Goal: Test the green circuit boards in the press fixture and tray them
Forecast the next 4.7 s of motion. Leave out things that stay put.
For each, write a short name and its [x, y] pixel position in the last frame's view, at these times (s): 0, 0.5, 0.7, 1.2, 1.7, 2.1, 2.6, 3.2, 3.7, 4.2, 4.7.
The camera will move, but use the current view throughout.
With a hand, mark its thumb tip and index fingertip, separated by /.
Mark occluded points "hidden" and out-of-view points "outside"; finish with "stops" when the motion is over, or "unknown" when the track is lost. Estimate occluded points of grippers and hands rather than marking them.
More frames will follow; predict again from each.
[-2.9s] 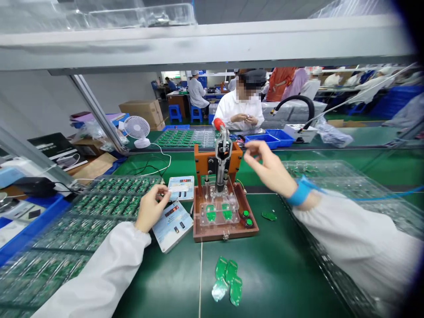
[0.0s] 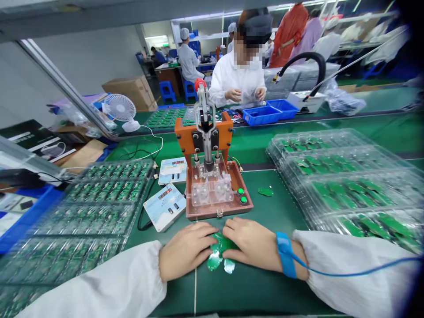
red-handled press lever: [200, 86] [200, 86] [200, 86] [200, 86] [200, 86] [200, 86] [200, 86] [196, 59] [208, 156] stops
green circuit board: [216, 242] [214, 242] [205, 226] [204, 194] stops
green circuit board: [227, 244] [226, 243] [231, 224] [220, 193] [220, 193] [218, 194] [216, 194] [216, 194] [216, 194] hidden hidden
left hand: [211, 251]/[218, 247] [211, 252]/[217, 243] [203, 233]/[208, 221] [203, 199]/[205, 192] [201, 199]/[205, 193] [194, 201]/[198, 189] [143, 177]/[145, 172] [143, 179]/[144, 175] [146, 179]/[148, 177] [174, 198]/[172, 178] [177, 207]/[176, 176]
right hand: [225, 258]/[227, 241] [230, 253]/[224, 240] [234, 231]/[226, 217] [222, 198]/[217, 189] [221, 199]/[219, 190] [221, 199]/[219, 193] [240, 165]/[234, 167] [186, 29]/[173, 30] [210, 177]/[186, 161] [206, 184]/[199, 171] [205, 185]/[200, 170]

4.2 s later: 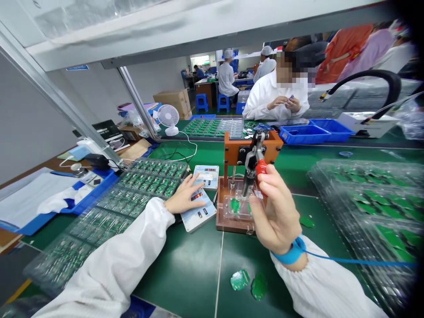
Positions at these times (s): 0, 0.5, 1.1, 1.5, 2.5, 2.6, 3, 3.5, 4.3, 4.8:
left hand: [205, 202]/[204, 183] [206, 212]/[208, 182] [206, 211]/[208, 181] unknown

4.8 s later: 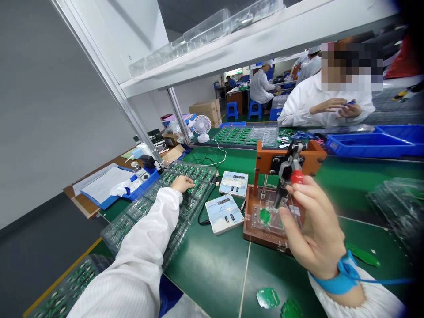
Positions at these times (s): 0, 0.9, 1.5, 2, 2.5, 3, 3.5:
red-handled press lever: [297, 179] [297, 180] [303, 188] stops
bunch of green circuit boards: hidden hidden [187, 180] [260, 281] [265, 281] [271, 281] [271, 277]
left hand: [193, 185]/[191, 183] [188, 183]/[185, 182] [186, 180]/[186, 177] [252, 286]/[267, 277] [257, 274]/[265, 273] [279, 291]/[278, 279] [254, 262]/[238, 276]
right hand: [281, 210]/[294, 193] [281, 209]/[294, 191] [302, 230]/[330, 205] [269, 293]/[264, 267] [301, 297]/[293, 289] [307, 315]/[272, 275] [330, 223]/[340, 190]

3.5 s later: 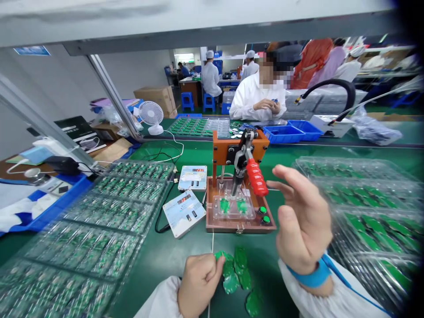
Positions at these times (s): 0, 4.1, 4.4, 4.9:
left hand: [218, 255]/[204, 279] [239, 263]/[246, 262] [209, 257]/[215, 257] [205, 262]/[227, 259]
right hand: [279, 207]/[287, 177] [348, 314]/[325, 285] [266, 285]/[258, 277] [245, 268]/[239, 252]

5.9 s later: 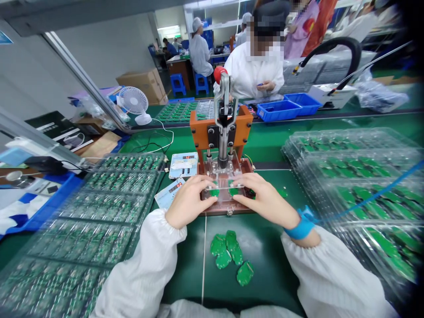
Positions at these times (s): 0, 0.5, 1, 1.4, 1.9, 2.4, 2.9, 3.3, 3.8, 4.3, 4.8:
red-handled press lever: [220, 75] [220, 75] [220, 75] [227, 30] [222, 151] [222, 156] [225, 153] stops
left hand: [214, 196]/[216, 189] [216, 199]/[217, 192] [236, 238]/[247, 224] [235, 237]/[246, 225] [236, 240]/[245, 230] [220, 251]/[227, 236] [187, 201]/[189, 179] [189, 203]/[189, 171] unknown
right hand: [235, 194]/[232, 186] [233, 197]/[229, 190] [247, 92]/[249, 76] outside [238, 176]/[213, 162] [224, 182]/[219, 166] [226, 185]/[220, 167] [226, 185]/[217, 168] stops

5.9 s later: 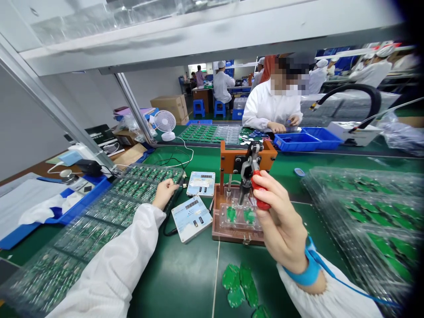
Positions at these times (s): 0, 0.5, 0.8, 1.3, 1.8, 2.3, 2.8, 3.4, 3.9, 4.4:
red-handled press lever: [260, 190] [260, 190] [260, 189] [260, 190] [261, 189] [261, 190] [261, 190] [283, 180] [253, 118] [252, 117]
left hand: [179, 185]/[169, 189] [180, 185]/[171, 190] [181, 186]/[171, 190] [181, 186]/[171, 190] [181, 186]/[172, 190] [181, 186]/[171, 190] [181, 186]/[172, 190] [181, 186]/[172, 191] [182, 186]/[172, 191] [229, 213]/[232, 204]
right hand: [254, 208]/[252, 191] [254, 209]/[253, 193] [254, 209]/[250, 193] [255, 209]/[251, 193] [255, 208]/[252, 193] [255, 208]/[252, 193] [255, 209]/[253, 193] [275, 186]/[265, 161] [267, 126]/[263, 115] [253, 211]/[246, 205]

